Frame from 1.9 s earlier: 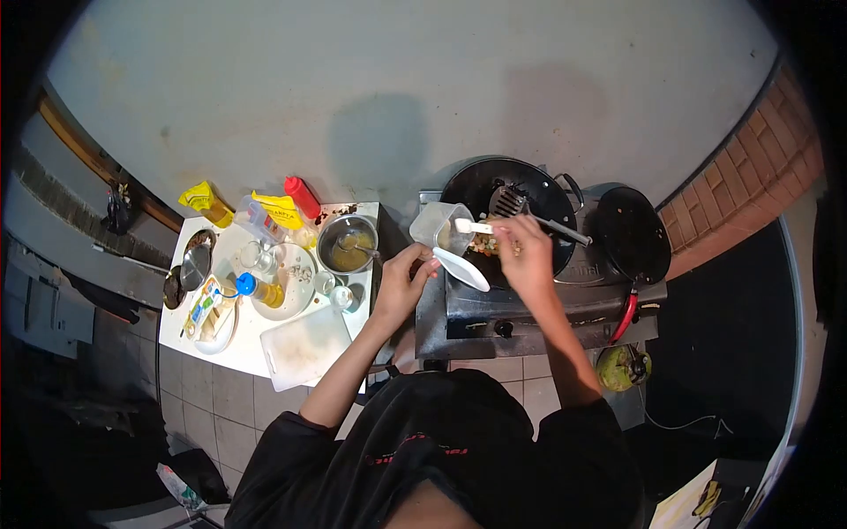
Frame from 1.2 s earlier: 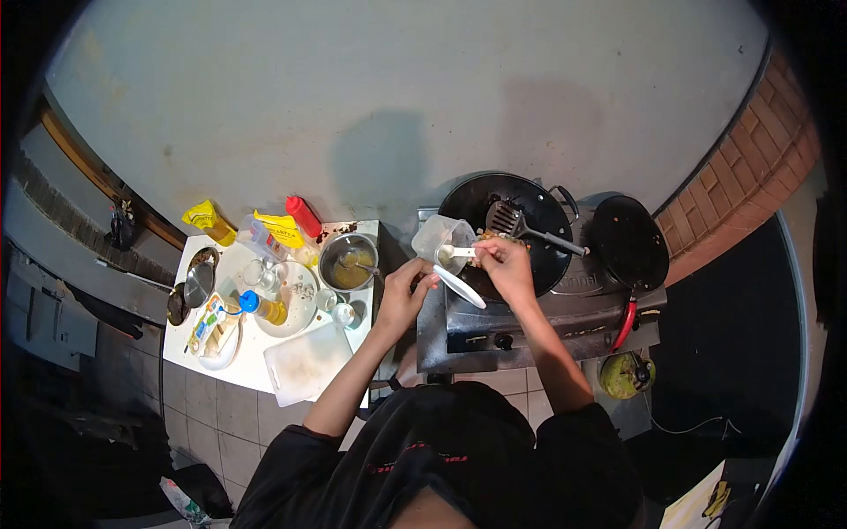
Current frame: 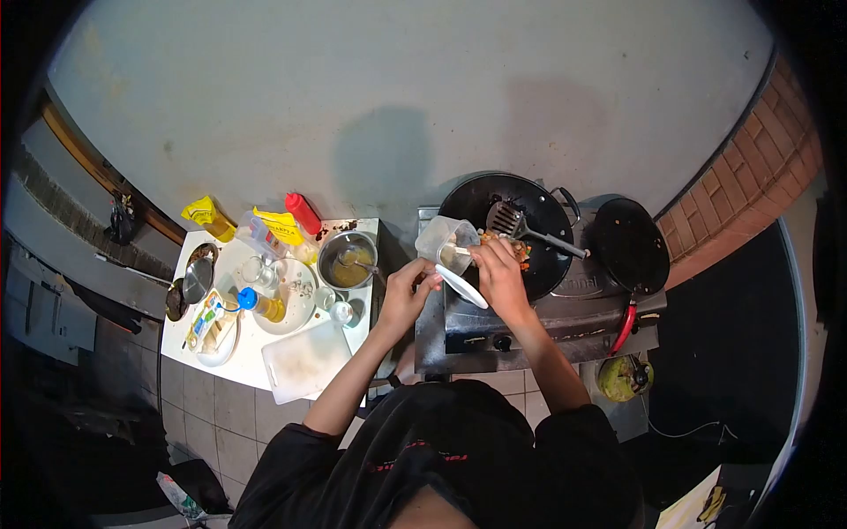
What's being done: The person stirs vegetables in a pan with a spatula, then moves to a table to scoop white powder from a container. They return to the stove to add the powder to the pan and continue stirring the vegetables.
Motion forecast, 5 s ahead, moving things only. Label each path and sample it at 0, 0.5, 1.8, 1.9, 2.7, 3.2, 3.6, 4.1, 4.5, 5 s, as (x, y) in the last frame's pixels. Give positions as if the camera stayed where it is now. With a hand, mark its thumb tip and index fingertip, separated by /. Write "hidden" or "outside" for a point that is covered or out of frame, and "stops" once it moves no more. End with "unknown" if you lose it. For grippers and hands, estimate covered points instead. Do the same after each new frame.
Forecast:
clear plastic container with white hinged lid: (447, 249) (435, 244) (420, 249) (421, 249) (416, 253) (393, 276) (311, 316) (218, 348) (216, 337) (211, 329)
small white plastic spoon: (462, 250) (477, 239) (525, 245) (526, 247) (499, 229) (467, 228) hidden hidden hidden hidden
left hand: (439, 273)/(434, 271) (426, 270)/(421, 268) (409, 271)/(407, 272) (409, 271)/(407, 272) (406, 275)/(403, 276) (376, 299)/(378, 297) (304, 338)/(312, 341) (215, 353)/(222, 359) (214, 340)/(220, 344) (211, 333)/(217, 335)
right hand: (482, 254)/(474, 249) (497, 239)/(493, 236) (540, 241)/(538, 240) (541, 242)/(539, 241) (511, 229)/(504, 220) (497, 227)/(491, 226) (344, 284)/(337, 273) (364, 386)/(364, 377) (425, 418)/(429, 423) (317, 382)/(322, 378)

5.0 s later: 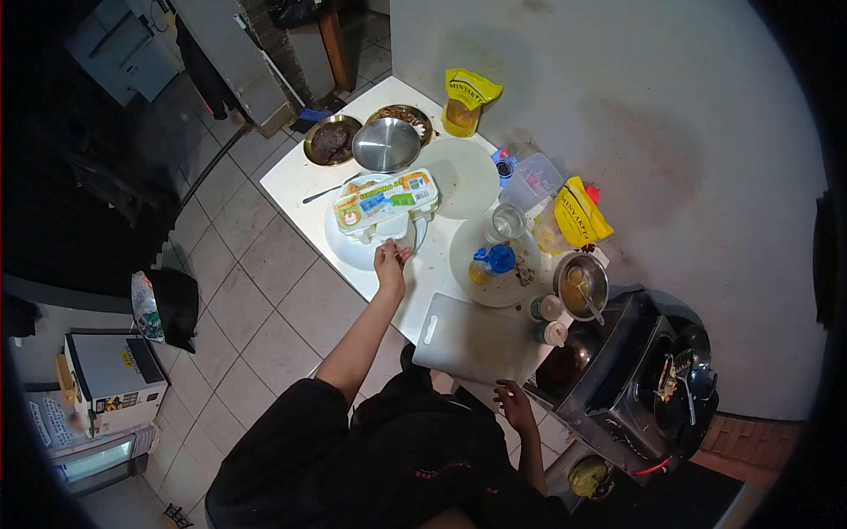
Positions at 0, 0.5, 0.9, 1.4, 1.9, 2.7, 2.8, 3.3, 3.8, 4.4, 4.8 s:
slotted spatula with grey handle: (688, 390) (688, 390) (688, 390) (688, 390) (688, 390) (688, 390) (688, 390) (688, 390) (688, 390) (693, 386) (704, 370)
left hand: (389, 236)/(394, 242) (388, 236)/(393, 240) (391, 232)/(393, 234) (379, 274)/(382, 277) (440, 497)/(455, 489) unknown
right hand: (499, 386)/(497, 379) (421, 294)/(418, 280) (410, 183)/(409, 167) (385, 251)/(386, 217) (527, 467)/(536, 452) unknown

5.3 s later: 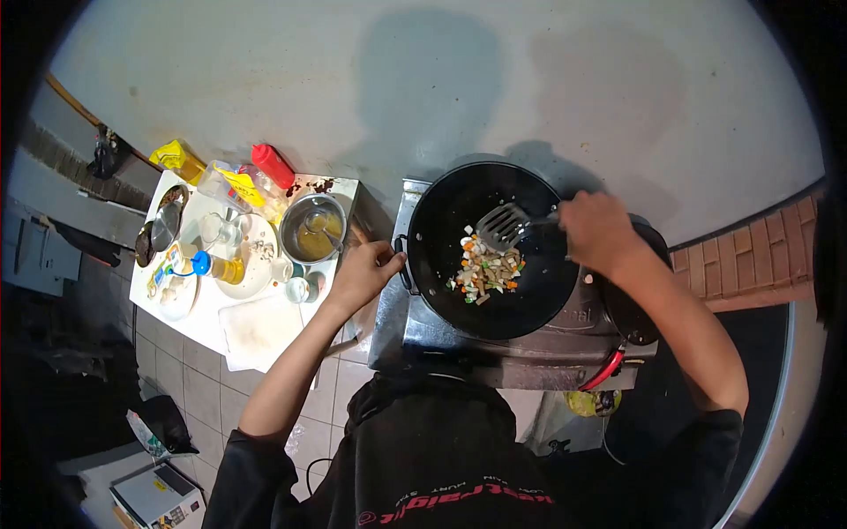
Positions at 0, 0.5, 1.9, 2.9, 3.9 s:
slotted spatula with grey handle: (532, 222) (500, 267) (510, 265) (542, 202) (503, 310)
right hand: (575, 235)/(564, 222) (537, 307)/(538, 281) (541, 274)/(549, 273) (569, 216)/(565, 205) (513, 369)/(517, 330)

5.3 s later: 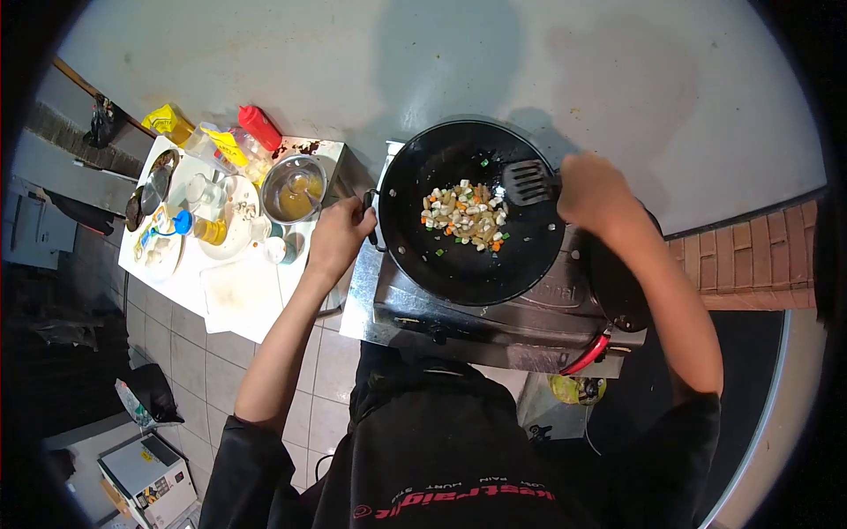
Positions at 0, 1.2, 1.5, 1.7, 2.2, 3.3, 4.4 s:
slotted spatula with grey handle: (555, 179) (481, 227) (478, 252) (495, 288) (502, 272) (532, 190) (494, 221)
right hand: (569, 182)/(569, 172) (522, 248)/(521, 239) (506, 318)/(504, 277) (526, 351)/(522, 309) (528, 330)/(517, 290) (567, 208)/(569, 195) (535, 220)/(534, 218)

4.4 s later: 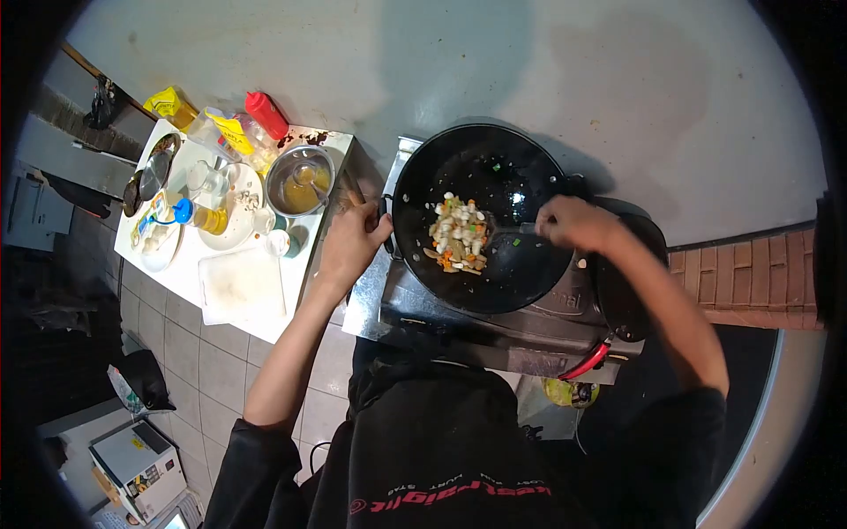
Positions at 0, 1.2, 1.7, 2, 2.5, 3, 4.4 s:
slotted spatula with grey handle: (510, 229) (490, 305) (460, 250) (534, 204) (539, 155) (477, 178) (519, 228)
right hand: (551, 231)/(550, 228) (502, 371)/(509, 326) (498, 320)/(505, 272) (569, 238)/(576, 220) (567, 182)/(565, 170) (532, 183)/(524, 168) (544, 274)/(554, 257)

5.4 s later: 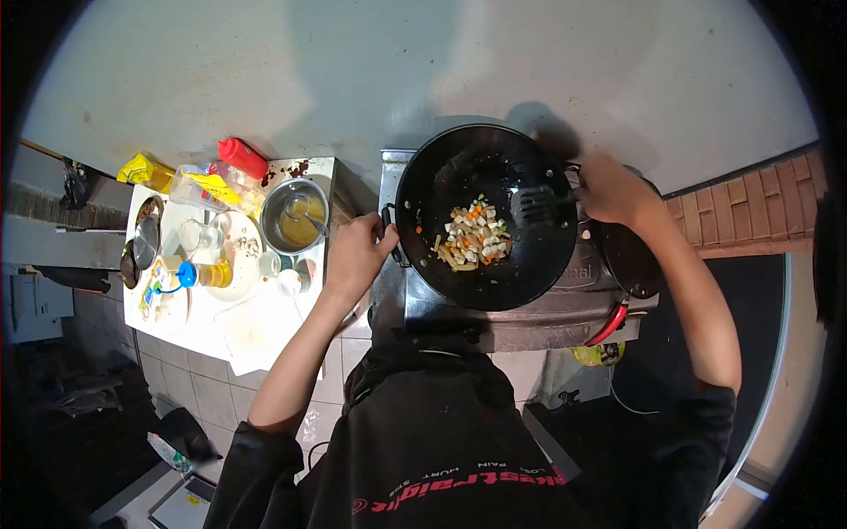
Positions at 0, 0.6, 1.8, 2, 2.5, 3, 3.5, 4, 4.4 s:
slotted spatula with grey handle: (561, 201) (489, 260) (518, 250) (511, 285) (476, 229) (512, 238) (495, 189) (555, 202) (509, 238)
left hand: (395, 225)/(378, 236) (393, 225)/(378, 235) (392, 216)/(373, 223) (392, 217)/(373, 226) (392, 215)/(375, 223) (392, 214)/(376, 219) stops
right hand: (577, 193)/(582, 191) (512, 335)/(512, 292) (558, 322)/(551, 275) (548, 361)/(548, 308) (505, 293)/(504, 254) (551, 297)/(546, 259) (545, 189)/(542, 178) (586, 200)/(591, 200) (545, 248)/(545, 237)

